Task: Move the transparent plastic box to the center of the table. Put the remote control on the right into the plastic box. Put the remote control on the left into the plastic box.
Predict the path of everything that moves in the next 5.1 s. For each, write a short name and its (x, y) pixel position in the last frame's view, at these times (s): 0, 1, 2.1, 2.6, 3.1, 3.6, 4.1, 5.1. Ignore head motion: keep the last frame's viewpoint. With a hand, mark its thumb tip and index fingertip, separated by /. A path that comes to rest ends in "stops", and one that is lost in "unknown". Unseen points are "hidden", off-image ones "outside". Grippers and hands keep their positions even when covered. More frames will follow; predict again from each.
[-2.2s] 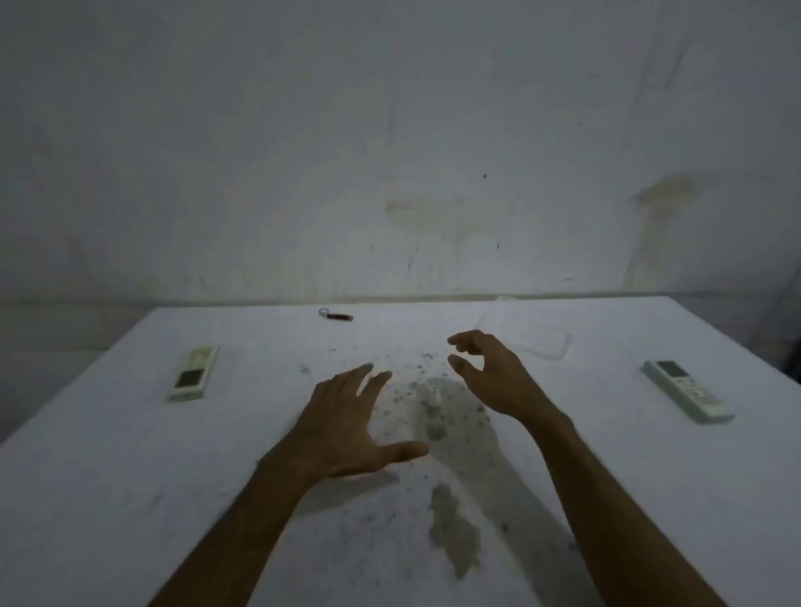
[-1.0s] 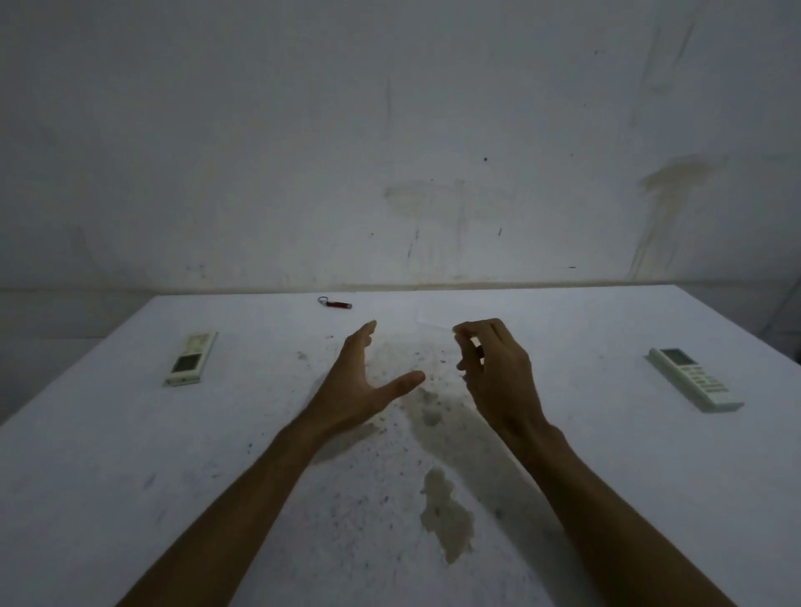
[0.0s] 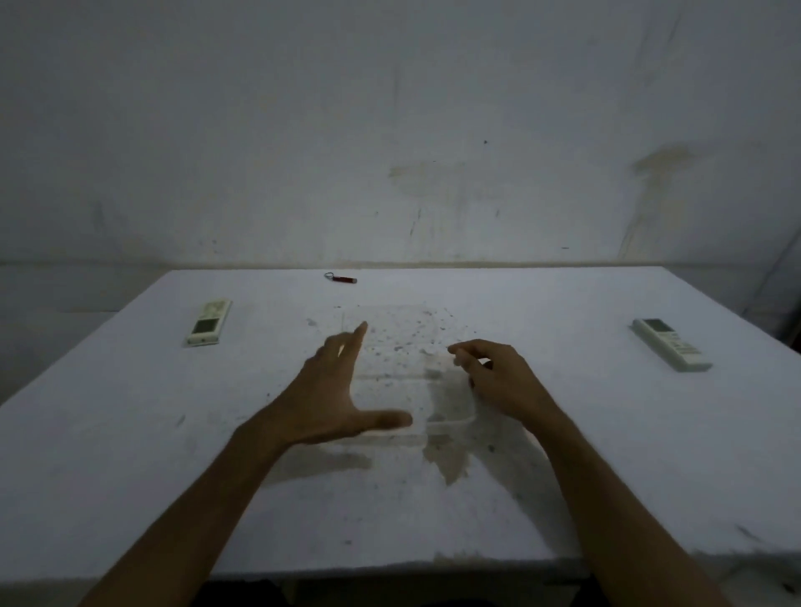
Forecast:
white remote control: (671, 344) (674, 343) (440, 369) (404, 368) (396, 403) (396, 408) stops
cream remote control: (209, 322) (209, 322) (209, 322) (209, 322) (209, 322) (209, 322) (209, 322) (251, 304)
left hand: (406, 413)/(368, 323) (601, 375)/(583, 349) (445, 326)/(467, 358) (363, 326)/(363, 318) (389, 437)/(366, 354) (384, 448)/(360, 351) (268, 317)/(245, 299) (248, 318)/(237, 307)
right hand: (459, 351)/(449, 349) (667, 356)/(688, 342) (484, 331)/(473, 309) (432, 344)/(440, 345) (424, 383)/(415, 382) (415, 388)/(404, 379) (289, 336)/(295, 313) (303, 311)/(303, 310)

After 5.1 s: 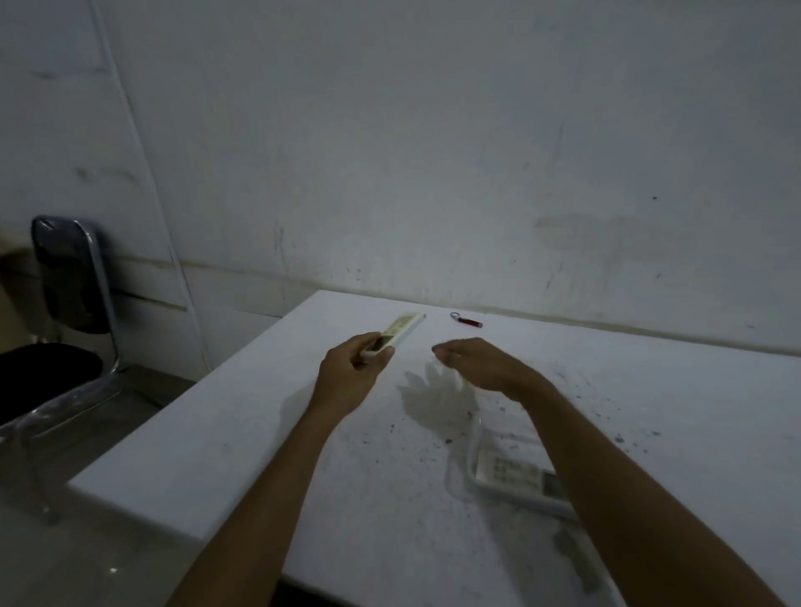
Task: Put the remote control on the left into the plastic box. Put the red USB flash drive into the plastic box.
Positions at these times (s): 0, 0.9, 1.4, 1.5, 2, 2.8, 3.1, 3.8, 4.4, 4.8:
cream remote control: (392, 335) (557, 425) (531, 393) (531, 403) (527, 440) (527, 448) stops
red USB flash drive: (469, 322) (469, 322) (469, 322) (469, 322) (469, 322) (469, 322) (469, 322) (471, 321) (501, 316) (536, 360)
left hand: (389, 349)/(379, 336) (533, 378)/(537, 370) (490, 365)/(491, 375) (501, 369)/(486, 365) (504, 427)/(509, 410) (496, 426)/(506, 415) (497, 378)/(499, 383) (473, 323)/(472, 317) (498, 320)/(501, 323) (529, 354)/(539, 362)
right hand: (438, 351)/(435, 348) (558, 372)/(534, 379) (536, 416)/(542, 377) (541, 421)/(542, 386) (536, 454)/(528, 419) (560, 493)/(550, 438) (576, 382)/(565, 393) (541, 376)/(545, 355) (551, 339)/(553, 321) (546, 360)/(537, 348)

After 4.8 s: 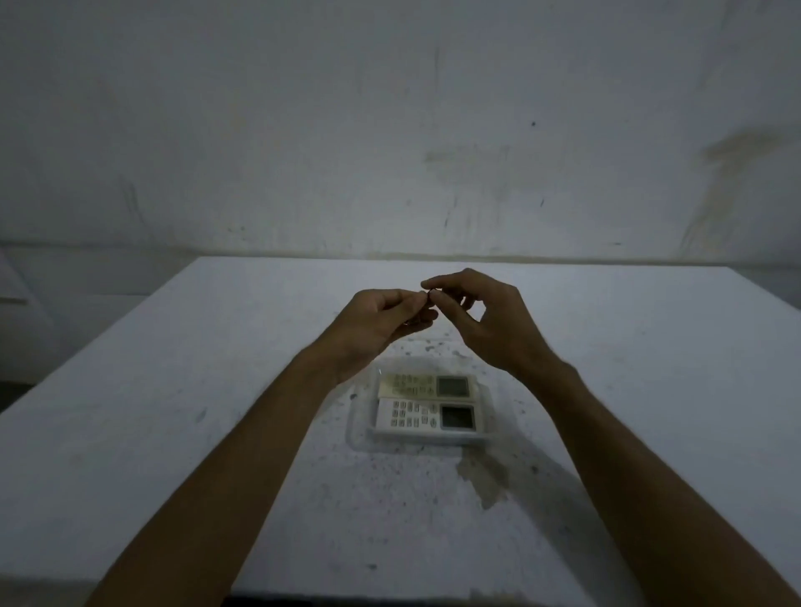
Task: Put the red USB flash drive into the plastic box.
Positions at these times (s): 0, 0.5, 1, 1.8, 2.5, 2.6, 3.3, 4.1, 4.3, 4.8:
red USB flash drive: (428, 298) (416, 290) (423, 302) (443, 325) (493, 417) stops
left hand: (419, 292)/(433, 300) (402, 297)/(411, 283) (413, 299)/(412, 273) (432, 332)/(430, 310) (478, 431)/(466, 352) (478, 431)/(465, 352) (465, 414)/(467, 381) (432, 323)/(427, 309) (433, 341)/(422, 297) (439, 333)/(418, 292)
right hand: (438, 296)/(428, 285) (434, 305)/(433, 297) (415, 318)/(423, 296) (444, 308)/(437, 299) (476, 395)/(468, 383) (476, 396)/(472, 382) (476, 387)/(477, 384) (513, 334)/(486, 324) (487, 336)/(487, 317) (487, 330)/(484, 319)

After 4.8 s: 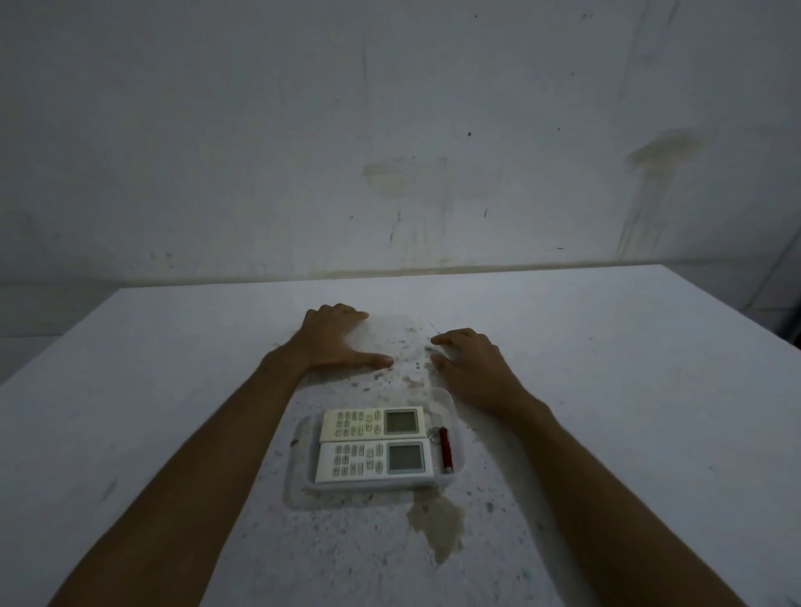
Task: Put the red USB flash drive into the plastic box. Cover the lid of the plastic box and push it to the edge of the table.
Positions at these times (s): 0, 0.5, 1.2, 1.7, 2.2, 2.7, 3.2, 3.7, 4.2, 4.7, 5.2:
transparent plastic lid: (382, 340) (399, 355) (374, 440) (378, 447) (379, 445) (376, 448) (381, 451) (395, 442) (389, 439) (389, 455) (389, 453)
left hand: (387, 360)/(366, 315) (409, 392)/(375, 307) (322, 396)/(339, 399) (322, 392)/(320, 400) (317, 395)/(310, 404) (343, 392)/(319, 370) (445, 486)/(408, 375) (442, 486)/(410, 376) (444, 491)/(411, 377) (443, 487)/(410, 377) (441, 473)/(412, 377)
right hand: (437, 352)/(434, 339) (436, 322)/(433, 304) (446, 376)/(444, 361) (445, 386)/(445, 384) (440, 386)/(442, 395) (442, 383)/(438, 387) (445, 426)/(443, 415) (439, 393)/(439, 407) (419, 377)/(431, 394) (442, 416)/(441, 415) (445, 414)/(443, 408)

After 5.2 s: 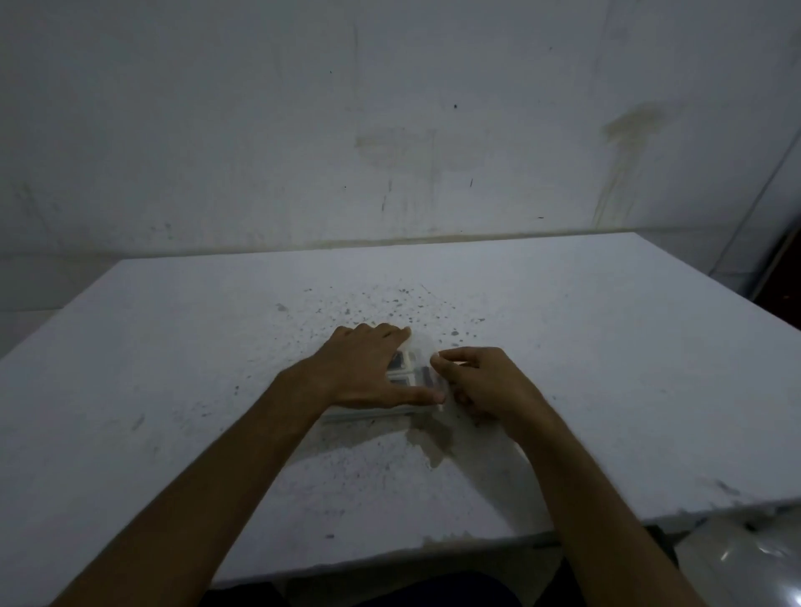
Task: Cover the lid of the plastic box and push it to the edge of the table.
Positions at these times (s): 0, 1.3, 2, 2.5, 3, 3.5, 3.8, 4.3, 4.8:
transparent plastic box: (386, 386) (386, 386) (386, 386) (386, 386) (386, 386) (386, 386) (386, 386) (385, 380) (391, 354)
transparent plastic lid: (390, 372) (399, 361) (393, 359) (389, 359) (386, 364) (390, 361) (390, 361) (388, 358) (391, 337)
white remote control: (396, 380) (396, 380) (396, 380) (396, 380) (396, 380) (396, 380) (396, 380) (396, 380) (386, 359)
cream remote control: (397, 360) (397, 360) (397, 360) (397, 360) (397, 360) (397, 360) (397, 360) (397, 360) (379, 335)
red USB flash drive: (427, 378) (427, 378) (427, 378) hidden hidden hidden hidden hidden (447, 359)
left hand: (434, 397)/(406, 326) (404, 389)/(381, 321) (405, 384)/(380, 324) (403, 386)/(374, 320) (369, 376)/(338, 333) (346, 364)/(339, 331) (350, 366)/(340, 330) (392, 394)/(348, 325) (380, 372)/(334, 306)
right hand: (436, 354)/(435, 351) (437, 320)/(439, 324) (414, 375)/(438, 317) (407, 352)/(403, 326) (408, 353)/(416, 322) (418, 343)/(424, 322) (418, 342)/(426, 319) (408, 341)/(419, 324) (445, 321)/(437, 326)

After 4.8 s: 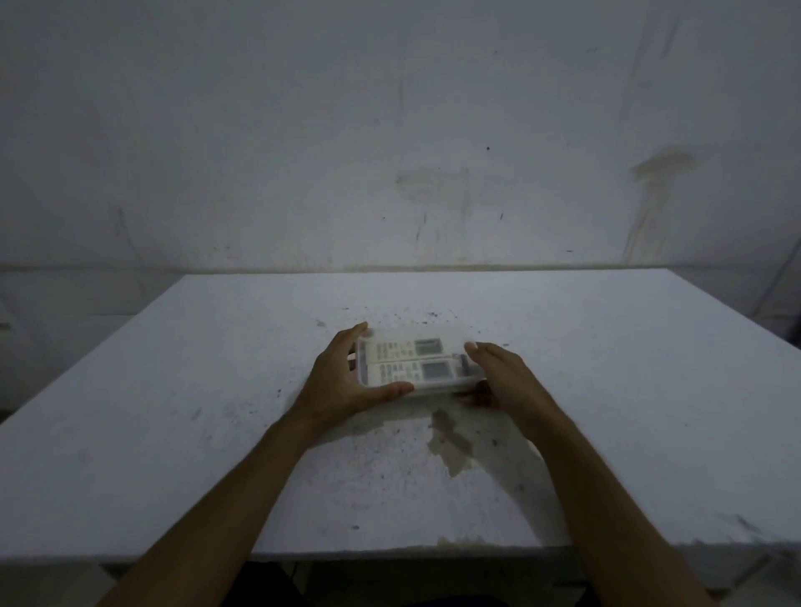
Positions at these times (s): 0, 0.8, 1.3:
transparent plastic box: (418, 364) (296, 290) (298, 278)
transparent plastic lid: (418, 354) (296, 283) (297, 272)
white remote control: (413, 372) (293, 290) (292, 277)
cream remote control: (408, 349) (291, 280) (296, 268)
red USB flash drive: (464, 365) (330, 290) (330, 273)
left hand: (407, 384)/(369, 323) (294, 295)/(259, 274) (290, 291)/(271, 266)
right hand: (469, 342)/(462, 348) (365, 320)/(386, 306) (365, 319)/(386, 302)

